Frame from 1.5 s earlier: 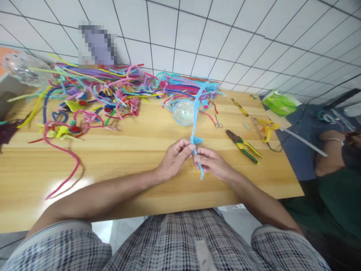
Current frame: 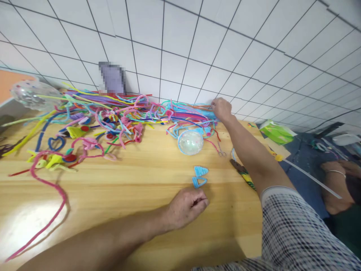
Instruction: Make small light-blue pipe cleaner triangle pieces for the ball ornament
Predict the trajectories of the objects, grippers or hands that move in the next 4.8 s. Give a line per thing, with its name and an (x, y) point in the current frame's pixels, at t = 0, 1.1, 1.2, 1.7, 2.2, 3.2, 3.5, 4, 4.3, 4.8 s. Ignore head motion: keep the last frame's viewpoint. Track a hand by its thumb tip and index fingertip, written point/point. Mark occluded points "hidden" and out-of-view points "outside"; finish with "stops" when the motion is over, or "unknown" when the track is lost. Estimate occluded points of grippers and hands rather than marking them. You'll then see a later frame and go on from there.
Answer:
long straight light-blue pipe cleaner: hidden hidden hidden hidden (194, 110) (243, 103) (303, 60) (186, 161) (169, 161) (169, 161)
left hand: (206, 202)/(199, 209) (207, 203)/(200, 211) (207, 203)/(201, 211) (206, 200)/(200, 209) (196, 123)/(191, 129) unknown
right hand: (212, 106)/(210, 106) (215, 118)/(212, 113) (215, 115)/(213, 114) (215, 115)/(211, 115) (209, 112)/(207, 113) (278, 109)/(272, 110) (262, 133)/(261, 136) (209, 200)/(209, 199) (195, 202)/(200, 202) (194, 196)/(197, 196)

